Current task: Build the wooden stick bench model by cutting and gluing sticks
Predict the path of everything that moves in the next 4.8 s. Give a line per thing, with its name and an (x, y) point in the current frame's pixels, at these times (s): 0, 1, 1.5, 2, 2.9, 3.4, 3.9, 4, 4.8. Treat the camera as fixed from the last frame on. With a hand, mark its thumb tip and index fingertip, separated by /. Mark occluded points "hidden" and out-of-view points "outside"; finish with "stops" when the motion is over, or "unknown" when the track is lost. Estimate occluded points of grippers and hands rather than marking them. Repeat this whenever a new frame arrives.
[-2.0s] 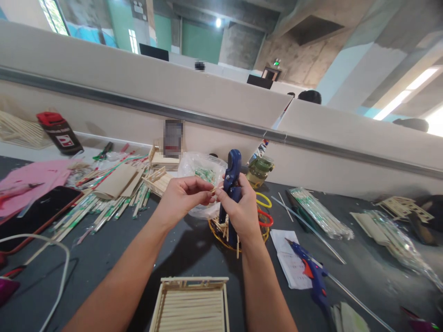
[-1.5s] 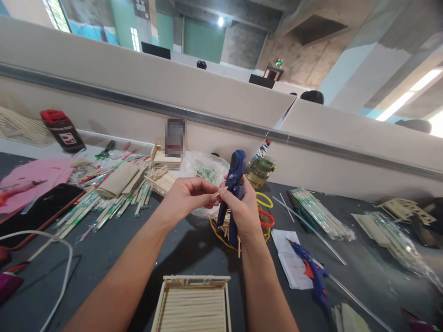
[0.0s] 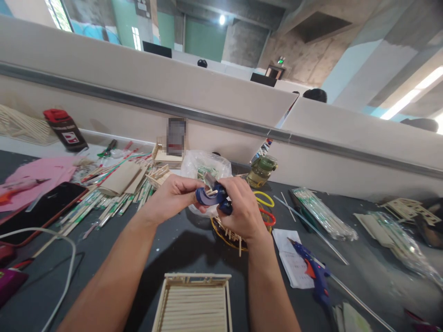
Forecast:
blue cutting pliers: (219, 197) (214, 201) (211, 198) (199, 200) (198, 203) (197, 203) (197, 204) (197, 204) (204, 198)
short wooden stick: (211, 193) (208, 195) (196, 194) (189, 189) (189, 193) (189, 193) (189, 193) (188, 192) (193, 184)
left hand: (211, 197)/(209, 202) (202, 198)/(198, 210) (200, 195)/(192, 205) (193, 190)/(190, 197) (189, 193)/(184, 199) (190, 193)/(185, 199) (192, 194)/(187, 200) (192, 194)/(187, 200) (196, 181)/(191, 189)
right hand: (223, 205)/(213, 184) (219, 209)/(209, 187) (206, 209)/(202, 192) (192, 203)/(192, 204) (191, 203)/(193, 206) (190, 203)/(194, 207) (190, 204)/(193, 207) (190, 203)/(193, 207) (194, 198)/(195, 199)

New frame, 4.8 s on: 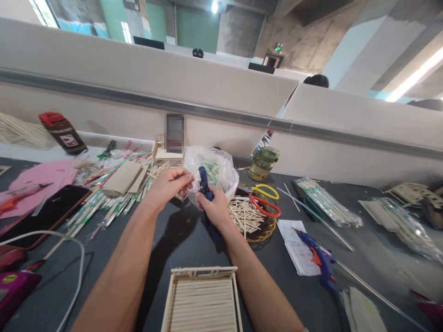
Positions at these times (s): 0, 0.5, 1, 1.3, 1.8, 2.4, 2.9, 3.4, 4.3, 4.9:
blue cutting pliers: (207, 193) (205, 193) (199, 198) (194, 201) (193, 210) (187, 220) (187, 215) (188, 231) (193, 242) (193, 242)
short wooden stick: (195, 180) (196, 182) (189, 184) (184, 186) (173, 188) hidden hidden hidden hidden hidden
left hand: (197, 177)/(193, 184) (200, 181)/(195, 185) (189, 187)/(186, 190) (185, 190)/(181, 194) (177, 189)/(172, 195) (168, 198)/(171, 201) (165, 202)/(169, 206) (185, 212)/(188, 211) (199, 213)/(200, 219) (200, 218)/(200, 223)
right hand: (197, 193)/(198, 195) (197, 193)/(198, 196) (191, 202)/(193, 205) (187, 204)/(191, 208) (185, 217)/(190, 222) (182, 222)/(187, 224) (180, 222)/(187, 223) (182, 235)/(189, 229) (188, 245)/(196, 232) (189, 247)/(194, 229)

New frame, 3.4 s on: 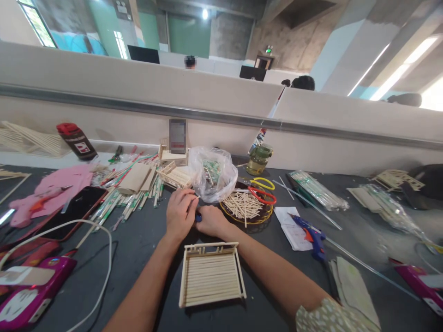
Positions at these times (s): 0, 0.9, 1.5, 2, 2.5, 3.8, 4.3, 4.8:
blue cutting pliers: (198, 217) (204, 224) (203, 225) (208, 232) (208, 232) (208, 222) (215, 224) (216, 229)
left hand: (195, 200)/(196, 200) (206, 203)/(207, 209) (206, 207)/(207, 212) (206, 207)/(209, 208) (208, 208)/(210, 205) (152, 193)/(155, 196) (151, 211)/(146, 213) (126, 230)/(125, 231)
right hand: (192, 222)/(197, 218) (199, 229)/(204, 219) (199, 231)/(202, 217) (206, 201)/(205, 177) (196, 221)/(193, 186) (216, 208)/(221, 214) (227, 227)/(224, 226) (231, 238)/(229, 235)

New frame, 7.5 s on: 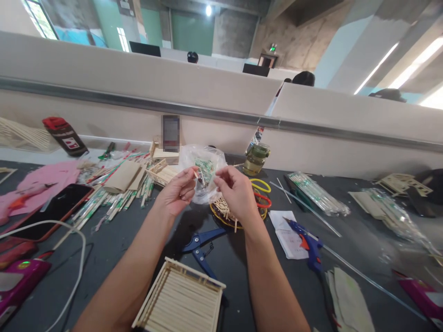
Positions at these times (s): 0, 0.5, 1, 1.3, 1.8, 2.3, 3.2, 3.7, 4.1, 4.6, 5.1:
short wooden stick: (196, 174) (203, 176) (189, 188) (191, 190) (205, 180) (200, 182) (200, 181) (200, 179) (204, 183) (199, 179) (200, 181)
short wooden stick piece: (214, 177) (206, 180) (190, 191) (192, 193) (207, 178) (203, 180) (203, 180) (204, 181) (208, 178) (205, 174) (203, 179)
left hand: (197, 171)/(196, 170) (199, 172)/(202, 174) (183, 170)/(199, 165) (188, 172)/(205, 170) (207, 179)/(206, 176) (201, 178)/(200, 175) (206, 185)/(202, 169) (208, 187)/(203, 168) (207, 195)/(207, 178) (203, 182)/(203, 189) (204, 187)/(204, 193)
right hand: (215, 178)/(214, 181) (206, 180)/(206, 185) (194, 191)/(193, 191) (194, 191)/(192, 192) (206, 179)/(204, 186) (203, 186)/(206, 166) (202, 191)/(199, 172) (208, 183)/(205, 180) (212, 175)/(213, 180) (212, 173)/(208, 175) (205, 179)/(205, 182)

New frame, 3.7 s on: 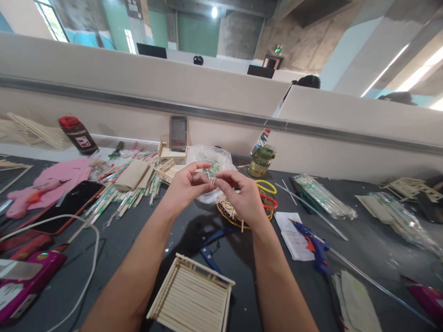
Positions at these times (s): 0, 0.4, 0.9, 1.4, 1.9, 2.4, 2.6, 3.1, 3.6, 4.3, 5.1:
blue cutting pliers: (208, 245) (208, 245) (208, 245) (208, 245) (208, 245) (208, 245) (208, 245) (208, 245) (208, 245) (209, 252) (251, 192)
short wooden stick: (210, 178) (214, 182) (210, 178) (211, 180) (209, 183) (211, 179) (212, 179) (199, 187) (188, 193) (167, 198) (168, 199)
short wooden stick piece: (214, 180) (219, 178) (216, 173) (214, 178) (212, 180) (214, 175) (215, 175) (218, 195) (220, 209) hidden hidden
left hand: (218, 186)/(213, 167) (217, 193)/(217, 177) (213, 181)/(213, 188) (215, 186)/(214, 192) (210, 184)/(212, 193) (213, 182)/(213, 193) (215, 183)/(215, 194) (215, 187)/(212, 184) (190, 186)/(188, 189) (163, 196)/(166, 197) (164, 196)/(166, 197)
right hand: (218, 182)/(215, 179) (223, 174)/(223, 179) (222, 173)/(218, 174) (217, 177)/(216, 181) (216, 177)/(214, 183) (215, 180)/(212, 177) (216, 180)/(213, 178) (212, 191)/(208, 193) (223, 218)/(219, 219) (233, 248)/(227, 247) (266, 203)/(268, 201)

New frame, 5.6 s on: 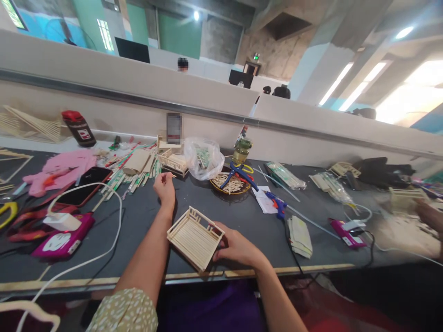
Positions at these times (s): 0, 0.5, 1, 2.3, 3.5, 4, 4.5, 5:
wooden stick bench model: (196, 238) (203, 212) (204, 202) (204, 201) (200, 200) (202, 197) stops
short wooden stick: (172, 176) (177, 176) (185, 176) (184, 182) hidden hidden hidden hidden
left hand: (170, 173)/(171, 176) (174, 173)/(174, 175) (184, 174)/(184, 176) stops
right hand: (216, 258)/(207, 230) (216, 207)/(209, 205) (220, 200)/(213, 193) (225, 196)/(219, 195) (202, 195)/(203, 199) (203, 197)/(204, 200) (203, 196)/(203, 200) (228, 169)/(229, 179)

